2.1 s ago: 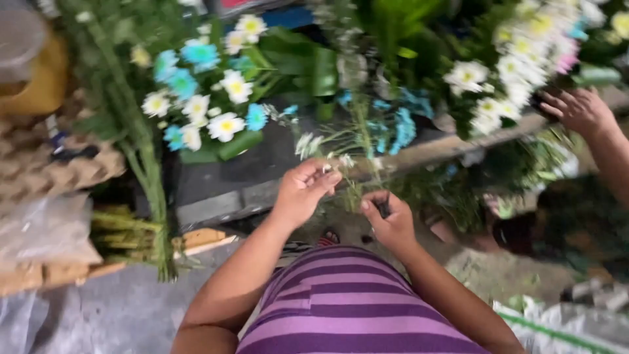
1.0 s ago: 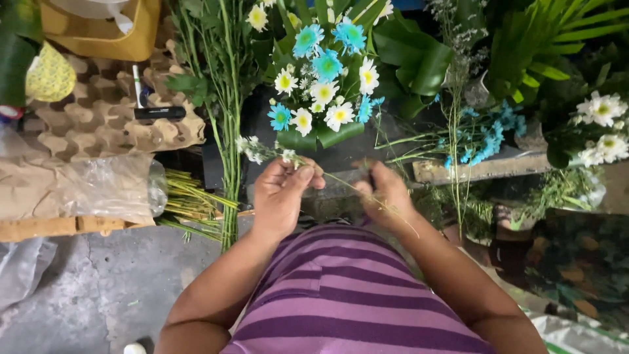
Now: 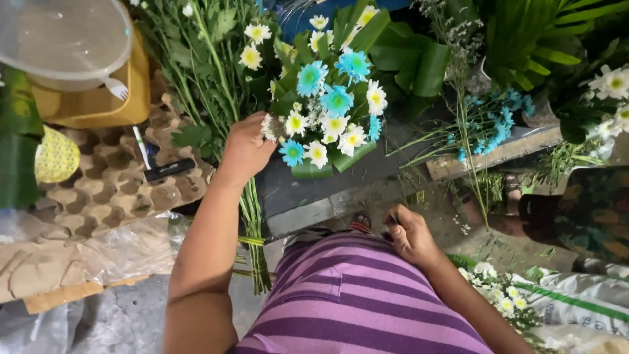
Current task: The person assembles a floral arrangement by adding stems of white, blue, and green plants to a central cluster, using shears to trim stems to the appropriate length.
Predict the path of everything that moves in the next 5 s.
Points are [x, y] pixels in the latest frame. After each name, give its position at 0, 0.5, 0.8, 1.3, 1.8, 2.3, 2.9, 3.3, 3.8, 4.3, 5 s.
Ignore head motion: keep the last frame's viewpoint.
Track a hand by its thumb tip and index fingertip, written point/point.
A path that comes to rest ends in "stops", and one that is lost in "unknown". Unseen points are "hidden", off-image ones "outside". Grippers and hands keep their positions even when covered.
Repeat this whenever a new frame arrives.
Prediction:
black-handled knife: [394, 218] hidden hidden hidden [402, 159] [424, 203] [407, 199] [406, 206] [405, 213] [403, 221] [398, 217]
small white aster sprig: [269, 129] [281, 129] [289, 135] [286, 136] [289, 157] stops
small white aster sprig: hidden hidden hidden hidden hidden [369, 143] [314, 199] [286, 195] [307, 216] [242, 111] [279, 109]
left hand: [278, 130]/[281, 128] [281, 133]/[284, 131] [290, 138]/[289, 136] [282, 145]/[273, 146] [256, 145]/[256, 128] [376, 185]/[370, 164] [354, 205]/[356, 212] [324, 193]/[324, 186] [357, 214]/[344, 207] [281, 115]/[284, 108] [286, 110]/[274, 122]
right hand: [396, 226]/[385, 221] [390, 217]/[379, 216] [389, 221]/[378, 219] [385, 217]/[374, 216] [406, 173]/[415, 170] [407, 196]/[405, 193] [388, 208]/[389, 206] [358, 204]/[345, 188] [349, 217]/[349, 210] [387, 218]/[387, 216] [385, 213]/[382, 212]

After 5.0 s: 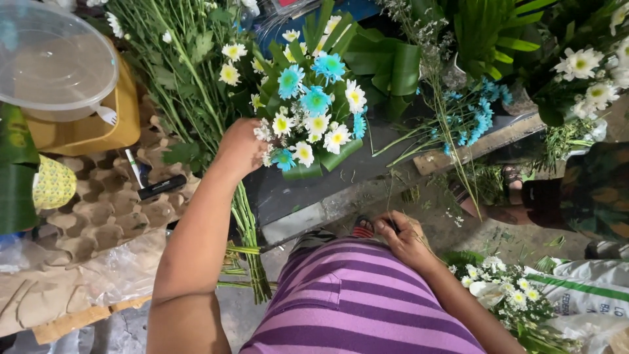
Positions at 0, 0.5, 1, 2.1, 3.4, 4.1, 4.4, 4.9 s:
small white aster sprig: [263, 131] [271, 127] [260, 138] [277, 146] [288, 155] [273, 146] [276, 150] [280, 155]
left hand: [270, 131]/[260, 143] [273, 129]/[258, 143] [266, 133]/[256, 140] [264, 134]/[250, 147] [265, 135]/[250, 155] [263, 154]/[258, 152] [267, 154]/[264, 146] [259, 160]/[263, 143]
right hand: [379, 223]/[376, 221] [375, 223]/[372, 222] [377, 228]/[376, 229] [375, 227]/[381, 231] [371, 229]/[379, 233] [372, 231]/[380, 234] [371, 231]/[379, 234] [371, 226]/[376, 229]

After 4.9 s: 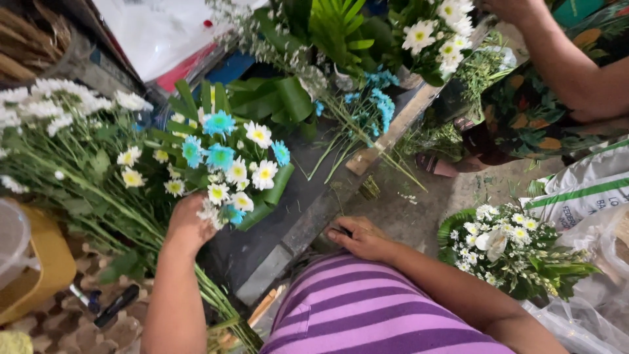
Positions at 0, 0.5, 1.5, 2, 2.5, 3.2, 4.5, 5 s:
black-handled knife: [341, 231] [365, 156] [365, 183] [319, 122] [295, 87] hidden [374, 171] [369, 203]
small white aster sprig: [210, 212] [159, 224] stops
long branching white aster stem: [326, 96] [326, 96] [302, 87] [287, 96] [286, 87] hidden [290, 121] [290, 121]
white aster sprig with dense blooms: hidden hidden hidden hidden hidden [288, 93] [396, 80] [302, 179]
thin white aster sprig: hidden hidden hidden hidden hidden [294, 154] [249, 109] [245, 136]
left hand: [214, 221]/[211, 204] [160, 241]/[130, 219] [325, 134]/[319, 135] [316, 167]/[316, 167] [301, 343]/[292, 310] [322, 190]/[317, 197] [278, 135]/[259, 135] [343, 205]/[340, 202]
right hand: [329, 234]/[336, 233] [356, 161]/[363, 149] [353, 186]/[351, 181] [305, 128]/[307, 135] [289, 92]/[294, 99] [317, 181]/[320, 180] [369, 161]/[364, 155] [351, 212]/[349, 210]

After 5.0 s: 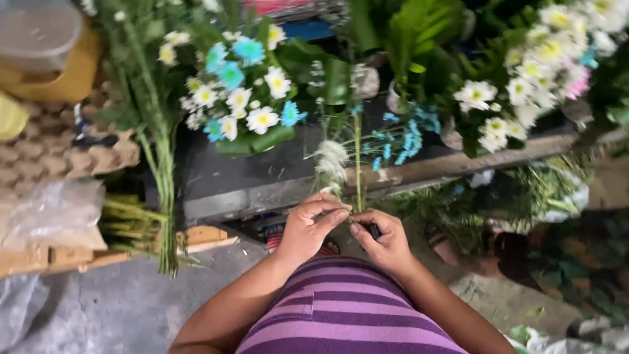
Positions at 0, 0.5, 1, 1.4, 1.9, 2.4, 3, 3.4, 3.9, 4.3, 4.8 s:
black-handled knife: [371, 229] [341, 241] [295, 209] [330, 214] [309, 196] [239, 193] [235, 206] [240, 206] [243, 204] [244, 203] [251, 203]
white aster sprig with dense blooms: [331, 169] [201, 213] [183, 213] [208, 215] [280, 198] [363, 150] [289, 110] [291, 114] [300, 111] [300, 115] [302, 116]
left hand: [348, 214]/[348, 210] [288, 222]/[289, 221] [268, 209]/[264, 209] [295, 243]/[293, 243] [293, 229]/[293, 225] [247, 227]/[249, 216] [248, 236]/[250, 225] [253, 237]/[254, 227] [251, 238]/[256, 228] [250, 237]/[255, 227] [255, 236]/[261, 226]
right hand: [351, 226]/[350, 223] [322, 242]/[324, 244] [297, 216]/[288, 209] [359, 221]/[314, 204] [300, 234]/[304, 227] [344, 148]/[345, 145] [315, 145]/[312, 140] [314, 149]/[310, 144] [320, 152]/[315, 143] [314, 154]/[310, 144] [322, 158]/[311, 143]

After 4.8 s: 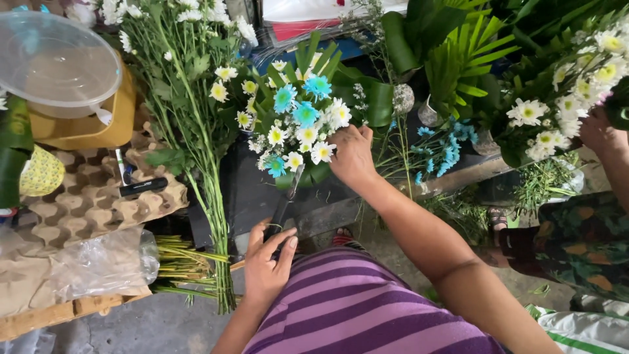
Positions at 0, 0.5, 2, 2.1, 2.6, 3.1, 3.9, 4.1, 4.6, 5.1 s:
black-handled knife: [283, 208] [281, 211] [391, 148] [398, 156] [381, 230] [363, 259] [347, 238] [309, 229] [314, 215] [287, 222]
white aster sprig with dense blooms: [337, 114] [338, 116] [372, 122] [372, 122] [372, 122] [372, 122] [372, 122] [372, 122] [372, 122] hidden
thin white aster sprig: [360, 99] [360, 99] [378, 107] [382, 108] [351, 211] [278, 225] [352, 249] [315, 250] [380, 209] [337, 133]
left hand: [293, 242]/[295, 231] [293, 242]/[295, 232] [351, 254]/[354, 243] [349, 246]/[354, 236] [361, 218]/[360, 220] [298, 208]/[299, 210] [340, 257]/[339, 254] [317, 254]/[303, 227] [336, 258]/[328, 230] [316, 249]/[307, 232]
right hand: [343, 156]/[330, 142] [348, 159]/[335, 144] [381, 149]/[386, 158] [386, 154]/[391, 161] [362, 226]/[364, 221] [364, 274]/[358, 241] [377, 234]/[331, 228] [336, 247]/[334, 251] [352, 229]/[346, 214] [331, 154]/[338, 159]

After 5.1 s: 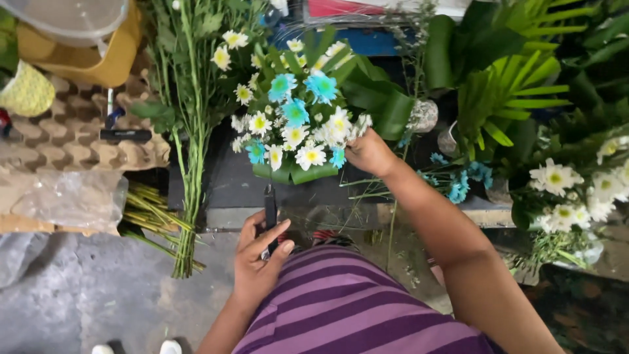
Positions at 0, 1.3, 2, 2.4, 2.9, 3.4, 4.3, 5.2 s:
black-handled knife: [269, 206] hidden [261, 216] [396, 190] [426, 181] [395, 249] [362, 257] hidden
thin white aster sprig: [352, 128] [340, 147] [417, 149] stops
slender white-tipped aster sprig: hidden hidden hidden hidden [434, 150] [360, 191] [323, 233] [286, 201]
left hand: [289, 243]/[287, 222] [301, 175]/[287, 173] [275, 216]/[267, 197] [350, 249]/[356, 232] [340, 253]/[346, 241] [364, 235]/[364, 228] [337, 249]/[338, 247] [312, 214]/[313, 204]
right hand: [343, 146]/[349, 154] [337, 167]/[339, 160] [364, 221]/[365, 219] [373, 199]/[353, 203] [412, 177]/[415, 170] [367, 249]/[370, 244] [342, 252]/[346, 253] [352, 233]/[350, 217]

